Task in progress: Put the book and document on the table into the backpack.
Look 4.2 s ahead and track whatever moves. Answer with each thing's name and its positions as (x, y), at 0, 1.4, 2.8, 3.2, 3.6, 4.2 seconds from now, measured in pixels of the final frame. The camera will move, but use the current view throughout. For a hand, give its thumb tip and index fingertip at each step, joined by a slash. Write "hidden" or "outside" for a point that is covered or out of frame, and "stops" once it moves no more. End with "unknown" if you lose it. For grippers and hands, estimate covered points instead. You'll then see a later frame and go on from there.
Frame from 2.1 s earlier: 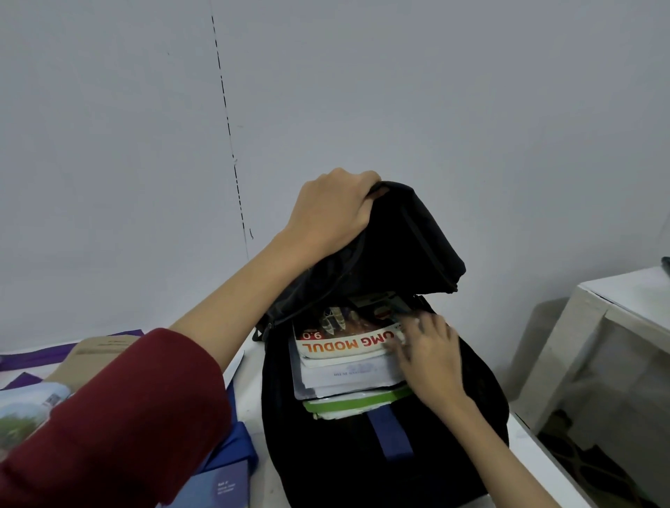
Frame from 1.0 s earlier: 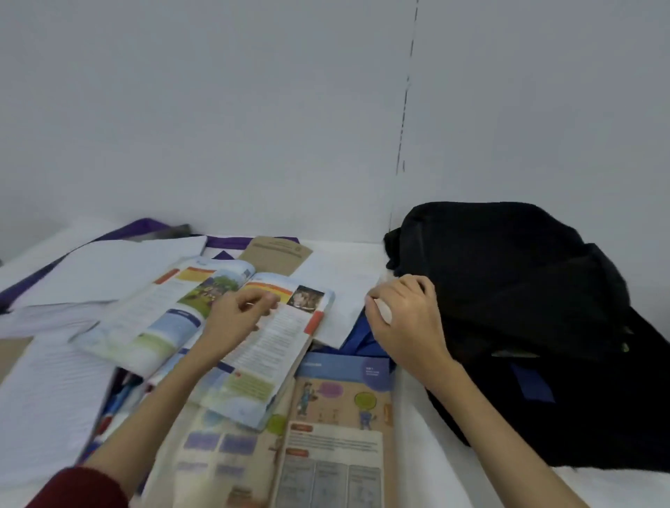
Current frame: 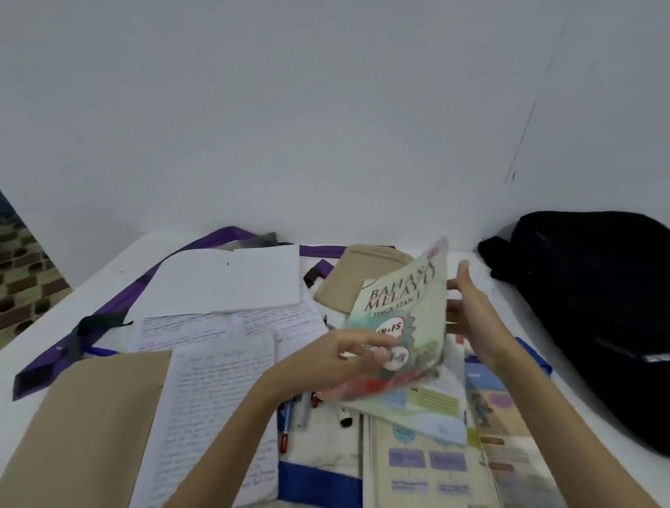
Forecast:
black backpack: (597, 309) (597, 309) outside outside outside outside
Bahasa Melayu textbook: (403, 340) (483, 300) outside outside outside outside
left hand: (390, 354)/(402, 342) (459, 309)/(434, 287) (602, 211)/(615, 218) outside outside outside
right hand: (456, 264)/(423, 291) (501, 298)/(503, 286) outside outside outside (660, 324)/(642, 292)

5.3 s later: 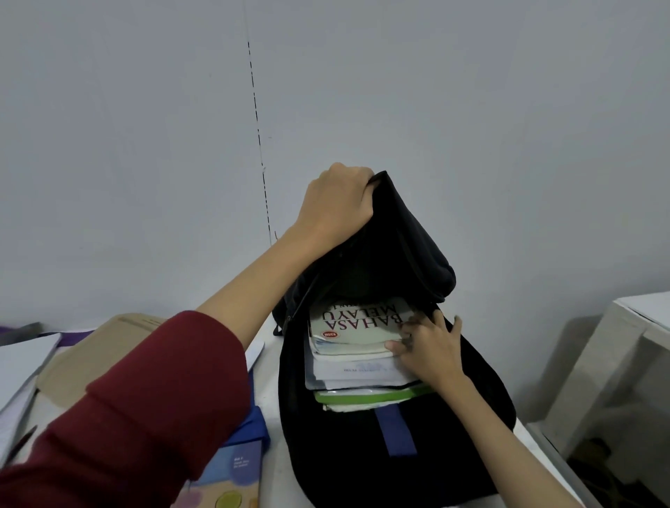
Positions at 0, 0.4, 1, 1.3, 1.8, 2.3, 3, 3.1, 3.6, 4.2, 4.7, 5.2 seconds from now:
black backpack: (387, 346) (388, 379) (376, 377) (376, 377) (376, 377) (376, 377) (376, 377) (376, 377) (376, 377) (381, 385) (380, 358) (387, 335)
Bahasa Melayu textbook: (361, 328) (342, 343) stops
brown school exercise book: (105, 356) (105, 356) (105, 356) (159, 371) (206, 374) (193, 306) (209, 335) (207, 326) (256, 309) (490, 313) (430, 328) (364, 320)
left hand: (370, 173)/(354, 195) (343, 259)/(348, 267) (87, 420)/(90, 413) (83, 400)/(88, 390) (141, 382)/(144, 365) (128, 319)/(138, 305) (164, 338)/(174, 329) (158, 326)/(168, 311) (200, 267)/(206, 258) (364, 360)/(361, 372) (333, 190)/(318, 212) (347, 161)/(350, 167)
right hand: (386, 339)/(402, 334) (388, 299)/(397, 302) (199, 400)/(214, 395) (220, 390)/(241, 383) (232, 355)/(227, 373) (184, 355)/(198, 333) (193, 346)/(199, 329) (179, 332)/(190, 309) (264, 301)/(257, 293) (543, 320)/(538, 308) (468, 341)/(461, 328) (374, 326)/(385, 354)

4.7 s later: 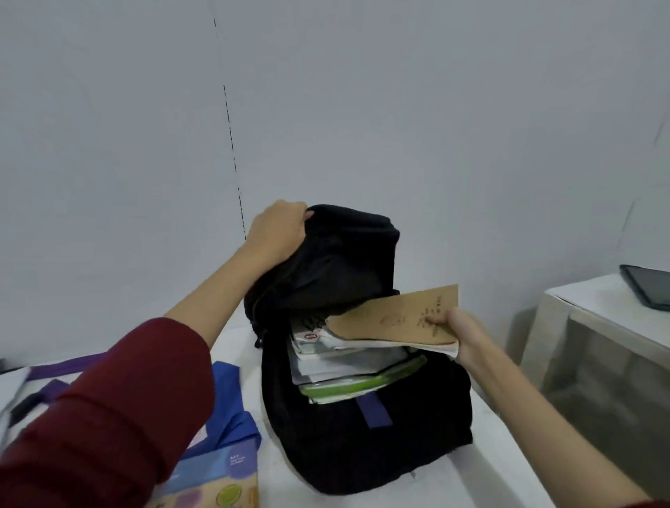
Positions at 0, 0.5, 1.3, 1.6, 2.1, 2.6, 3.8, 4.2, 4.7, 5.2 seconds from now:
black backpack: (356, 351) (360, 329) (355, 313) (356, 306) (358, 309) (363, 357) (160, 326) stops
brown school exercise book: (396, 319) (339, 316) (335, 314) (338, 311) (335, 310) hidden hidden hidden hidden hidden
white Buku Latihan exercise book: (10, 388) (10, 388) (10, 388) (10, 388) (10, 388) (10, 388) outside outside outside outside
left hand: (307, 205)/(295, 225) (317, 182)/(320, 187) (319, 175)/(323, 177) (322, 171)/(325, 174) (318, 175)/(324, 177) (337, 231)/(331, 234) outside outside outside outside
right hand: (427, 324)/(421, 315) (349, 321)/(360, 343) (322, 333)/(327, 329) (331, 332)/(323, 325) (328, 322)/(325, 326) (376, 285)/(372, 290) outside outside outside outside

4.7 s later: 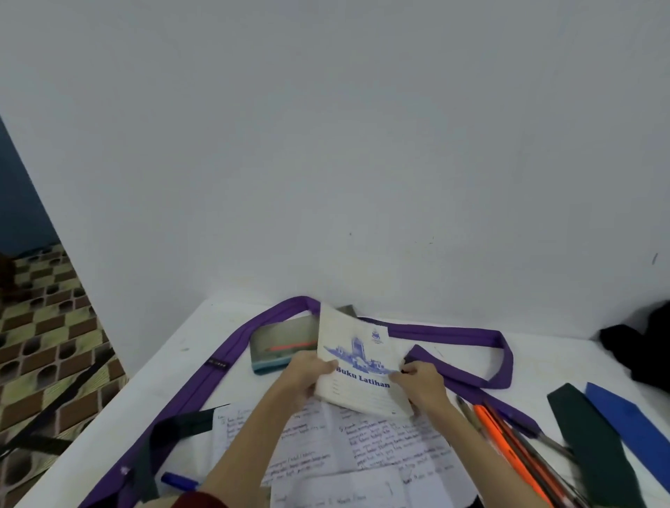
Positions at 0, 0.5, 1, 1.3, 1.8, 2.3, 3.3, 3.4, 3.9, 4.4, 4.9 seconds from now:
black backpack: (641, 346) (641, 346) (641, 346) (641, 346) outside outside outside outside outside outside outside
white Buku Latihan exercise book: (359, 364) (374, 339) (429, 336) outside outside outside outside outside outside outside outside
left hand: (338, 368)/(339, 363) (355, 334)/(352, 328) (393, 322)/(387, 339) (585, 315)/(579, 321) outside outside outside outside outside outside outside
right hand: (390, 376)/(397, 385) (397, 337)/(397, 325) (486, 322)/(489, 308) outside outside outside outside outside outside outside outside

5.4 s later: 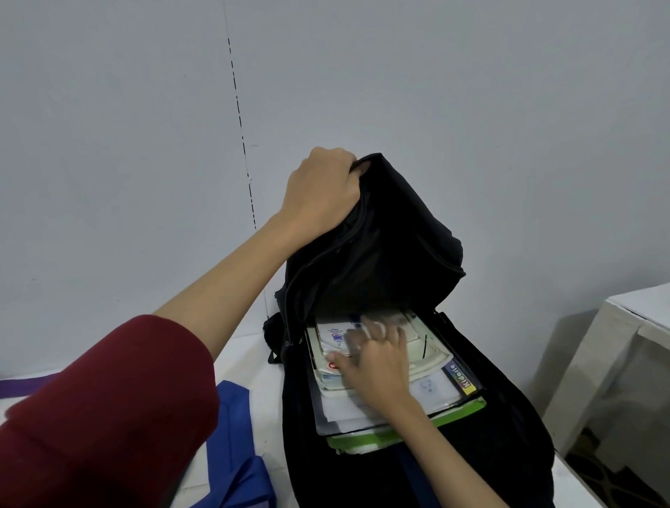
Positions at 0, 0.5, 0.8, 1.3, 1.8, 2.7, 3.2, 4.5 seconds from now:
black backpack: (400, 344) (400, 346) (400, 356) (237, 369) stops
brown school exercise book: hidden hidden hidden outside outside outside outside (497, 351)
left hand: (357, 154)/(337, 184) (357, 159)/(336, 187) (360, 170)/(342, 198) (259, 440)/(267, 440) outside outside outside (411, 495)/(420, 428)
right hand: (329, 348)/(347, 331) (343, 353)/(360, 351) (366, 357)/(373, 364) (308, 372)/(312, 356) outside outside outside (555, 359)/(550, 350)

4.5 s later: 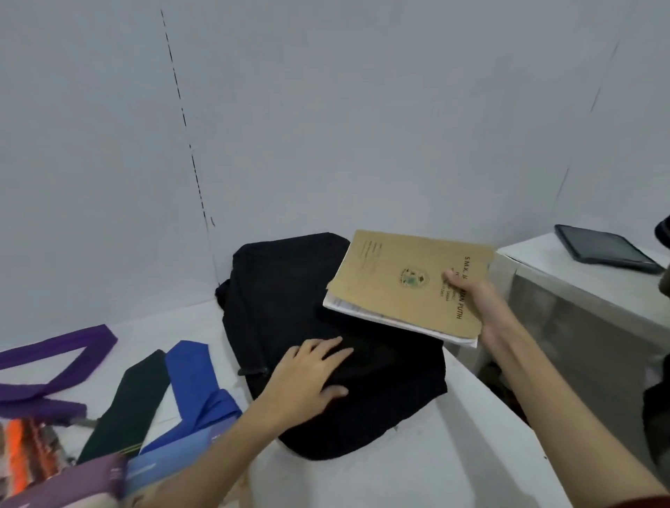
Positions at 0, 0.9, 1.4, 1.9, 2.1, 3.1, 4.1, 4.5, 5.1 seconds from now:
black backpack: (335, 346) (345, 304) (346, 300) (342, 286) (339, 280) (339, 281) (339, 289) (350, 326) (178, 320)
brown school exercise book: (410, 285) (342, 277) (315, 288) (307, 291) (308, 289) (309, 289) (306, 289) hidden hidden
left hand: (347, 383)/(353, 340) (299, 137)/(293, 160) (306, 135)/(298, 152) (305, 132)/(295, 140) (302, 133)/(294, 144) (302, 137)/(293, 152) (295, 148)/(286, 164) (254, 263)/(245, 284) outside
right hand: (441, 275)/(439, 271) (373, 268)/(366, 261) (332, 293)/(322, 302) (317, 295)/(316, 280) (319, 287)/(324, 276) (283, 308)/(291, 297) (317, 284)/(323, 291) (275, 264)/(281, 271) outside

